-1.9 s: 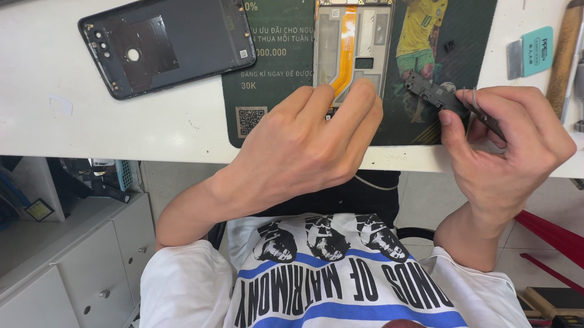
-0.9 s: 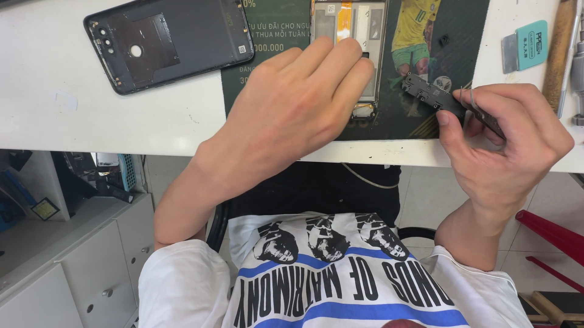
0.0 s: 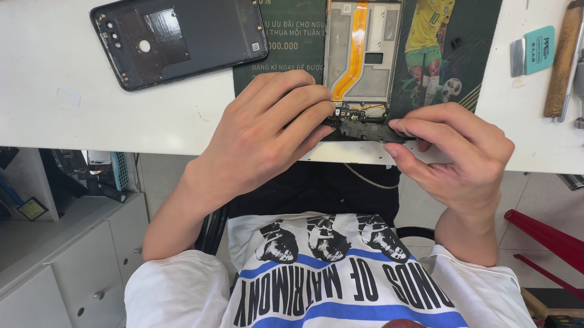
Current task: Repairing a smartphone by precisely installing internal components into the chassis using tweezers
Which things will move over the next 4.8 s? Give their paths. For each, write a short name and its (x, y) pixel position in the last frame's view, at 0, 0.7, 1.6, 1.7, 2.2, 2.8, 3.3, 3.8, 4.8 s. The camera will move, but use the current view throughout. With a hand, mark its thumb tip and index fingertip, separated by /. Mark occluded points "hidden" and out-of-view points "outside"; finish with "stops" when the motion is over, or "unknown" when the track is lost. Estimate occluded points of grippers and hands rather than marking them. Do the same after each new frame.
black plastic speaker module: (365, 131) (350, 116) (353, 114) (353, 117) (358, 113) (356, 119) (356, 120) (351, 121) (360, 119)
curved metal tweezers: (416, 138) (400, 131) (390, 132) (392, 134) (401, 130) (392, 140) (403, 126) (392, 110) (403, 102)
left hand: (334, 119)/(326, 108) (320, 115)/(322, 105) (324, 102)/(324, 113) (324, 100)/(324, 112) (324, 98)/(328, 112) (326, 102)/(327, 112) (325, 103)/(325, 115) (322, 104)/(320, 117) (331, 113)/(335, 116)
right hand: (386, 141)/(398, 122) (372, 122)/(383, 107) (369, 123)/(378, 109) (370, 124)/(379, 108) (376, 119)/(386, 104) (370, 128)/(382, 115) (376, 120)/(380, 102) (364, 87)/(358, 97) (391, 95)/(375, 81)

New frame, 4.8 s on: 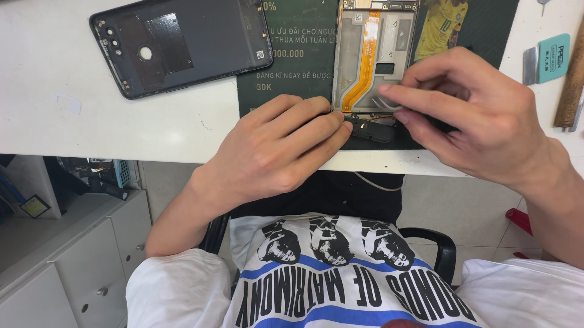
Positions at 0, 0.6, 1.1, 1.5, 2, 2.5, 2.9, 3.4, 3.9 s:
black plastic speaker module: (370, 130) (374, 132) (372, 123) (371, 122) (369, 121) (369, 120) (374, 122) (382, 119) hidden
curved metal tweezers: (412, 111) (420, 142) (425, 141) (423, 144) (419, 146) (420, 147) (430, 145) (435, 142) (434, 142)
left hand: (339, 123)/(343, 126) (339, 120)/(345, 124) (340, 118)/(346, 121) (345, 123)/(347, 120) (341, 126)/(342, 123) (343, 125)/(341, 111) (359, 120)/(340, 114) (362, 119)/(341, 129) (351, 157)/(341, 141)
right hand: (401, 103)/(385, 89) (384, 141)/(403, 121) (398, 126)/(398, 118) (392, 131)/(395, 120) (390, 133)/(393, 120) (396, 136)/(396, 124) (404, 133)/(410, 121) (419, 133)/(423, 120) (417, 128)/(422, 119)

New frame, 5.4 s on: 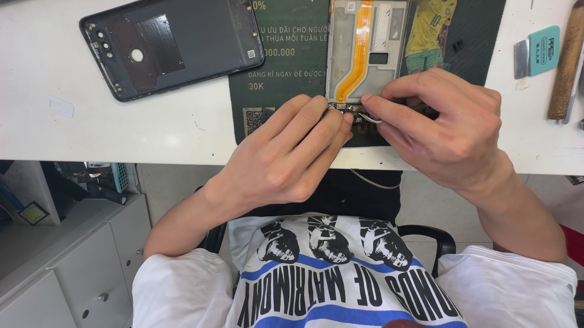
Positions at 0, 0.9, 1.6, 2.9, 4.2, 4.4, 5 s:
curved metal tweezers: (383, 121) (387, 123) (387, 120) (383, 120) (385, 110) (386, 111) (407, 99)
left hand: (353, 122)/(335, 126) (352, 119)/(340, 118) (343, 118)/(340, 117) (346, 113)/(335, 121) (352, 115)/(351, 109) stops
right hand: (376, 91)/(369, 98) (378, 92)/(364, 98) (380, 94)/(365, 98) (381, 91)/(367, 97) (385, 87)/(368, 93) (384, 86)/(368, 92) (387, 81)/(389, 82)

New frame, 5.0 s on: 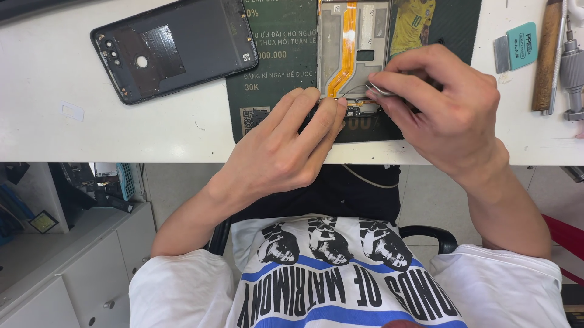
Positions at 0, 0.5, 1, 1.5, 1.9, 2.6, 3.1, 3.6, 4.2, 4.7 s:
black plastic speaker module: hidden hidden hidden (285, 122) (356, 133) (356, 105) (355, 104) (355, 104) (355, 104) (350, 105)
curved metal tweezers: (394, 94) (392, 96) (437, 129) (462, 133) (417, 150) (413, 130) (403, 136) (401, 141) (406, 141) (397, 143)
left hand: (341, 109)/(339, 105) (343, 107)/(341, 104) (336, 116)/(336, 103) (274, 126)/(265, 118) (335, 143)/(324, 125) (331, 105)/(327, 110) (325, 103)/(328, 105) (325, 121)/(329, 109) (334, 128)/(329, 110) (327, 123)/(324, 111)
right hand: (375, 77)/(377, 78) (369, 83)/(374, 78) (408, 107)/(418, 100) (432, 114)/(438, 106) (374, 137)/(386, 117) (379, 107)/(384, 97) (380, 107)/(384, 96) (383, 108)/(383, 101) (388, 109)/(385, 102) (381, 114)/(380, 103)

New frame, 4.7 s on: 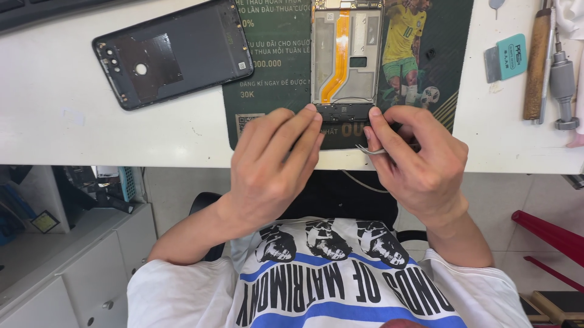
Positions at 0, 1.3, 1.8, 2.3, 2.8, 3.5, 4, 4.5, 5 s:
black plastic speaker module: (344, 113) (345, 113) (344, 115) (342, 113) (344, 113) (357, 122) (352, 114) (348, 115) (347, 112)
curved metal tweezers: (391, 150) (404, 147) (403, 147) (400, 143) (405, 141) (408, 144) (417, 139) (412, 139) (404, 139)
left hand: (321, 131)/(318, 119) (316, 125)/(313, 117) (303, 141)/(313, 119) (298, 122)/(312, 112) (308, 123)/(311, 106) (334, 129)/(326, 127) (325, 130)/(330, 115) (314, 136)/(324, 125) (311, 128)/(317, 124)
right hand: (374, 122)/(374, 111) (374, 118)/(374, 111) (374, 118)/(373, 112) (376, 115)/(375, 110) (373, 114)/(386, 101) (376, 118)/(384, 106) (375, 118)/(384, 113) (374, 117)/(382, 109) (371, 115)/(376, 110)

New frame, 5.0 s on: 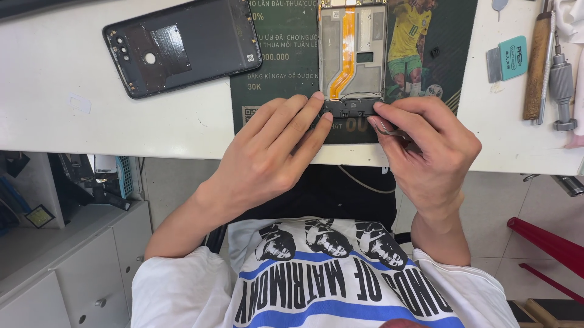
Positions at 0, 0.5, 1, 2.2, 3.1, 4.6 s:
curved metal tweezers: (406, 136) (412, 133) (402, 136) (400, 143) (402, 129) (390, 122)
left hand: (316, 121)/(322, 118) (313, 121)/(324, 116) (318, 120)/(326, 117) (318, 119)/(326, 117) (331, 123)/(344, 107) (329, 121)/(351, 96)
right hand: (374, 112)/(379, 107) (373, 110)/(388, 97) (374, 111)/(384, 100) (383, 114)/(378, 105) (376, 100)/(379, 79) (381, 88)/(367, 96)

